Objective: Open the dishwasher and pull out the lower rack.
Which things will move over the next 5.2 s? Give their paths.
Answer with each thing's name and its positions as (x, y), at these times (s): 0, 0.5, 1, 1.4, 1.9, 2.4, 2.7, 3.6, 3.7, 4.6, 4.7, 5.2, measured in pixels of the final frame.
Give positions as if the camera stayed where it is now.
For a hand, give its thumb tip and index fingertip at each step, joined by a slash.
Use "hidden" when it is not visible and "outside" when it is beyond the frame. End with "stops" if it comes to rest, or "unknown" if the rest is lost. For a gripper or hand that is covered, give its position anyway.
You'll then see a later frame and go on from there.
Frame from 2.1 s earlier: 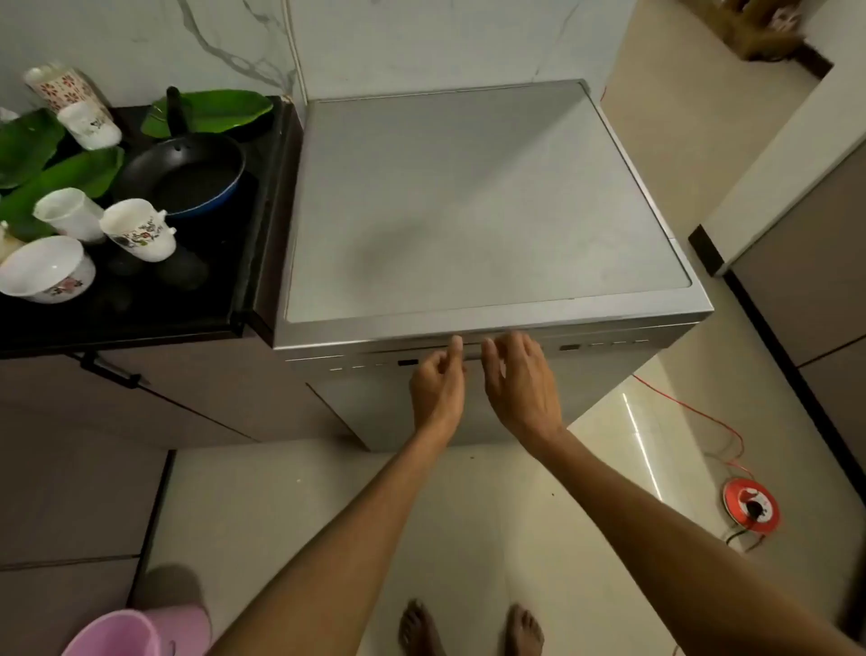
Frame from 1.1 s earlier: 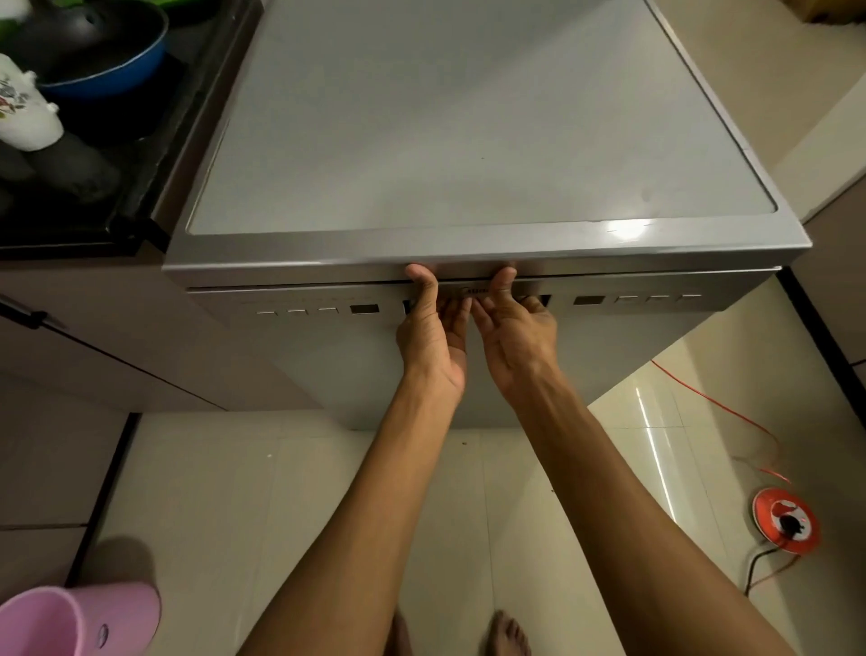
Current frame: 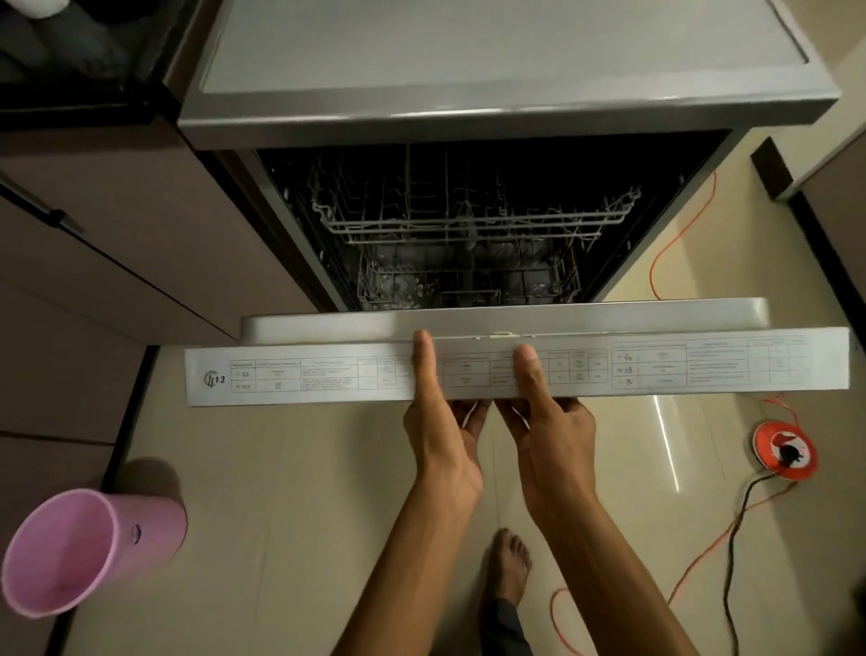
stainless steel dishwasher door: (507, 331) (488, 421) (482, 431) (478, 466) stops
grey wire lower dishwasher rack: (467, 277) (467, 277) (467, 277) (467, 277) (467, 277) (467, 277) (467, 277) (465, 274) (465, 279) (465, 332) (465, 344) (468, 374)
left hand: (434, 344)/(450, 353) (445, 525)/(457, 540) (445, 500)/(434, 478) (446, 607)/(432, 568) (444, 621)/(435, 578) (443, 615)/(440, 569) (446, 525)/(440, 487) (465, 323)/(455, 283) (465, 330)/(454, 288) (456, 411)/(455, 368) (457, 423)/(456, 379) (461, 486)/(458, 442)
right hand: (525, 368)/(524, 363) (511, 495)/(518, 476) (491, 500)/(488, 479) (482, 611)/(487, 569) (475, 618)/(478, 578) (476, 612)/(474, 570) (467, 498)/(470, 477) (475, 316)/(478, 284) (480, 319)/(478, 291) (485, 402)/(485, 366) (484, 415)/(486, 378) (489, 475)/(490, 439)

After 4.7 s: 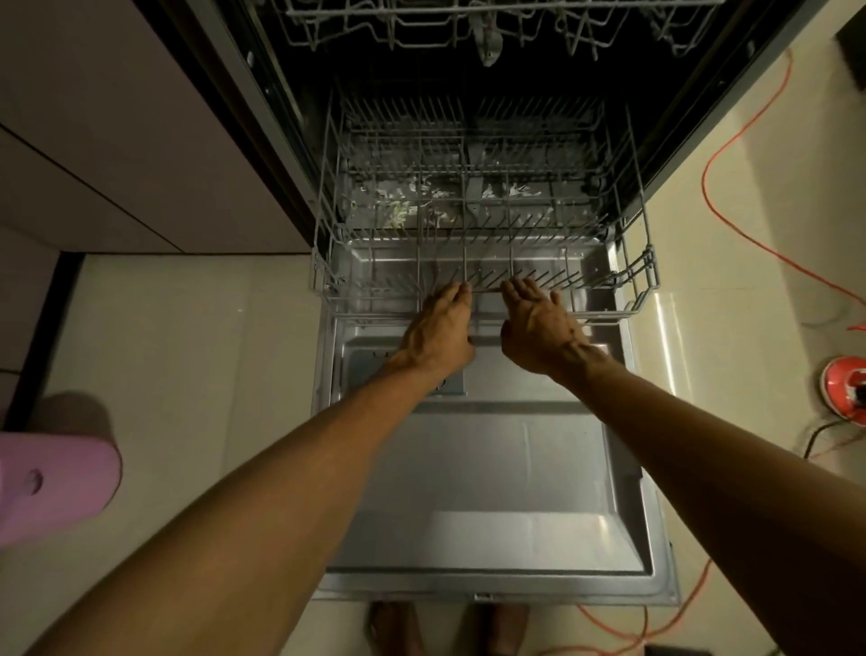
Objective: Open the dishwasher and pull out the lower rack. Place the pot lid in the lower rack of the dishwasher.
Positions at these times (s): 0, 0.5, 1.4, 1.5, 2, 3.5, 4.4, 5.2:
grey wire lower dishwasher rack: (479, 216) (485, 253) (488, 337) (486, 343) (488, 343) hidden hidden hidden
left hand: (463, 335)/(463, 273) (469, 421)/(465, 359) (472, 524)/(466, 468) (471, 534)/(467, 476) (471, 525)/(453, 471) unknown
right hand: (505, 322)/(507, 271) (511, 406)/(512, 355) (509, 523)/(517, 466) (511, 535)/(518, 476) (492, 511)/(508, 467) unknown

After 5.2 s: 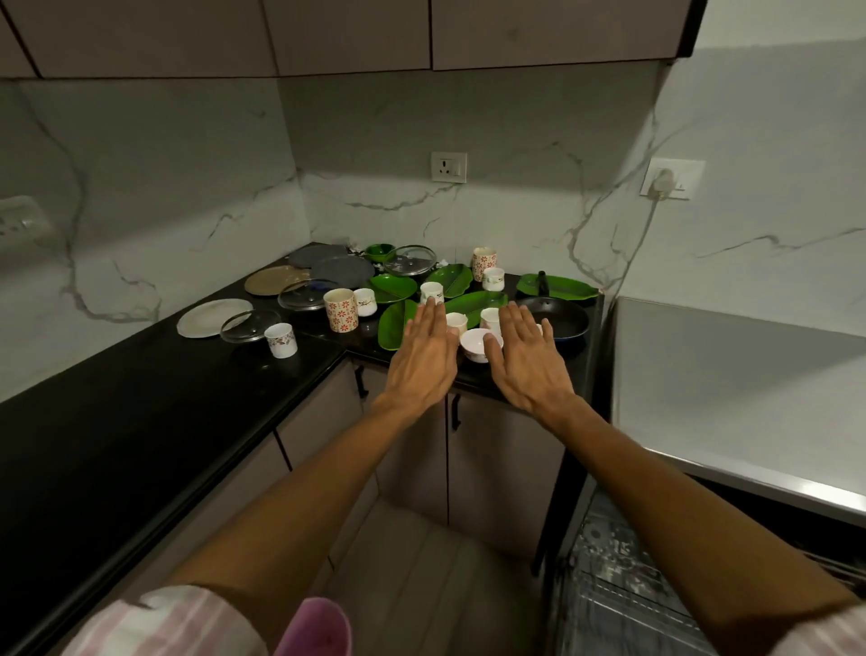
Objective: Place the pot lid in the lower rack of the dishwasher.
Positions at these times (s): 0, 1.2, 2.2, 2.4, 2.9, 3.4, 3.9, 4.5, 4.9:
large glass pot lid: (309, 295) (309, 295) (309, 295) (309, 295) (309, 295) (310, 293) (314, 298) (289, 254) (274, 226)
small glass pot lid: (250, 326) (250, 326) (250, 326) (250, 326) (250, 326) (250, 326) (251, 327) (261, 308) (296, 259)
left hand: (451, 329)/(437, 300) (389, 301)/(380, 292) (291, 282)/(281, 275) (280, 282)/(269, 275) (276, 269)/(263, 267) (281, 282)/(276, 288) (289, 292)/(290, 300) (266, 250)/(267, 250) (243, 228)/(250, 227)
right hand: (491, 335)/(506, 307) (419, 295)/(433, 280) (316, 280)/(325, 269) (307, 278)/(316, 271) (290, 297)/(296, 305) (274, 319)/(280, 324) (262, 327)/(266, 338) (273, 311)/(276, 316) (312, 269)/(306, 269)

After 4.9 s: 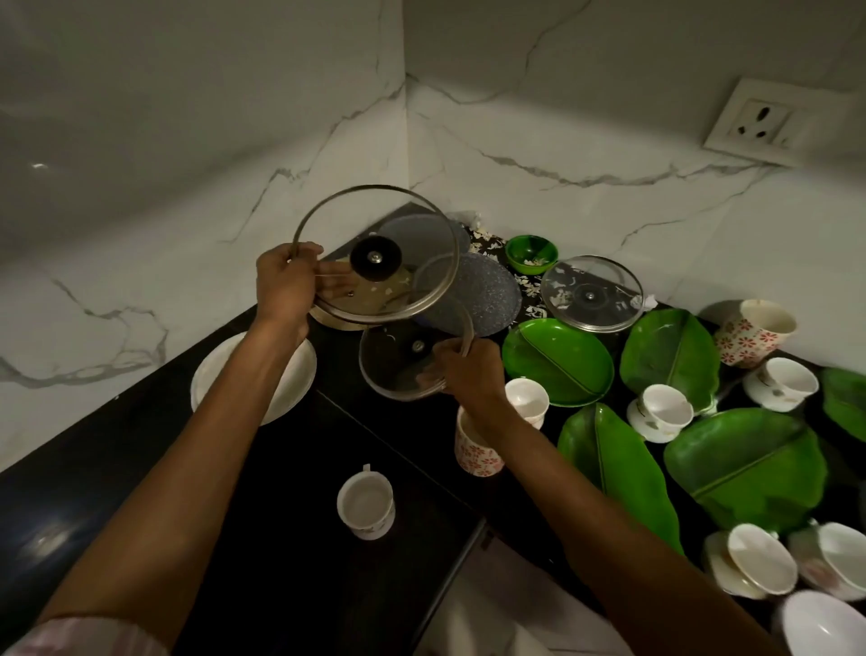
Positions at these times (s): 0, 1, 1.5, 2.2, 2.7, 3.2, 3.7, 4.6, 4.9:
large glass pot lid: (376, 256) (577, 365) (650, 450) (666, 592) outside outside outside outside hidden
small glass pot lid: (417, 346) (751, 407) outside outside outside hidden hidden hidden hidden
left hand: (310, 255)/(324, 255) (501, 360)/(532, 368) (580, 438)/(605, 446) (605, 557)/(632, 582) outside outside outside outside unknown
right hand: (442, 353)/(432, 358) (762, 408)/(742, 420) outside outside outside unknown

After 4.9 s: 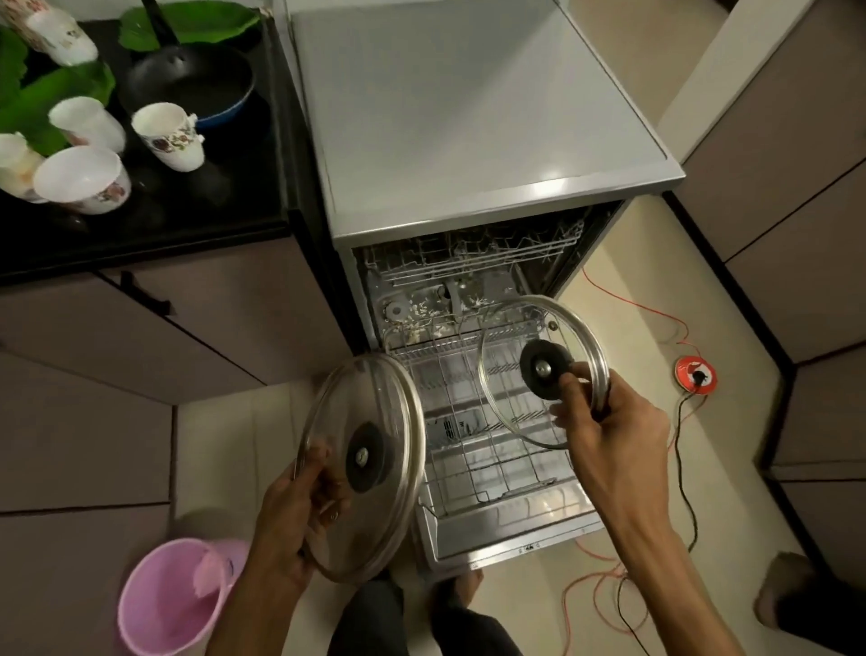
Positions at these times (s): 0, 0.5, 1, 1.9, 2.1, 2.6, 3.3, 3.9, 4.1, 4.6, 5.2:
large glass pot lid: (363, 464) (409, 467) (480, 472) (503, 471) (508, 473) (511, 477) (515, 476) (512, 478) (514, 476) (519, 471) (530, 464)
small glass pot lid: (543, 371) (590, 408) (610, 433) (610, 426) (606, 429) (602, 427) (590, 418) (586, 415) stops
left hand: (327, 447)/(339, 459) (397, 430)/(388, 453) (464, 452)/(470, 466) (500, 445)/(488, 463) (500, 453)/(497, 463) (501, 455)/(498, 465) (510, 452)/(503, 467) (502, 457)/(500, 464) (508, 452)/(501, 465) (509, 454)/(510, 461) (516, 447)/(519, 455)
right hand: (568, 381)/(563, 393) (604, 421)/(603, 415) (620, 439)/(619, 443) (614, 428)/(615, 431) (611, 430)/(612, 434) (605, 427)/(607, 430) (597, 409)/(598, 417) (585, 401)/(584, 403) (580, 396)/(583, 401) (582, 420)/(585, 415) (583, 413)/(593, 402)

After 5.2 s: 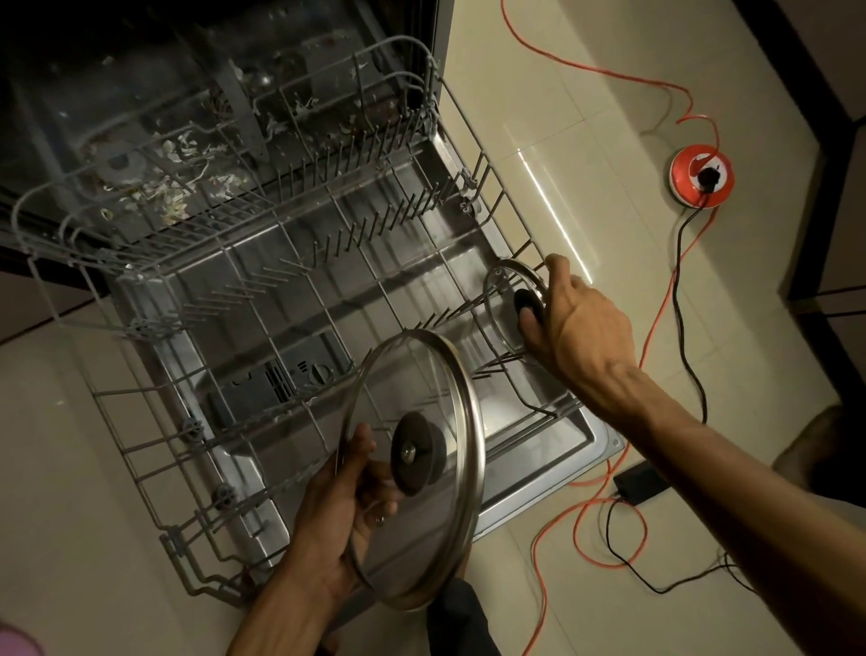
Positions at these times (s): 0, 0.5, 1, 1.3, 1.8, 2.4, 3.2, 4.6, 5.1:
large glass pot lid: (410, 464) (482, 465) (646, 335) (584, 332) (537, 325) (519, 310) (506, 316) (498, 321) (501, 339)
left hand: (370, 434)/(384, 446) (420, 435)/(430, 449) (474, 413)/(462, 391) (544, 429)/(536, 381) (601, 418)/(589, 371) (574, 388)/(578, 368) (559, 376)/(565, 377) (552, 395)/(549, 369) (441, 455)/(393, 383)
right hand: (526, 302)/(548, 271) (510, 449)/(514, 397) (687, 342)/(676, 285) (611, 334)/(605, 293) (556, 319)/(556, 290) (525, 296)/(532, 280) (514, 299)/(519, 290) (520, 350)/(525, 343) (468, 432)/(487, 366)

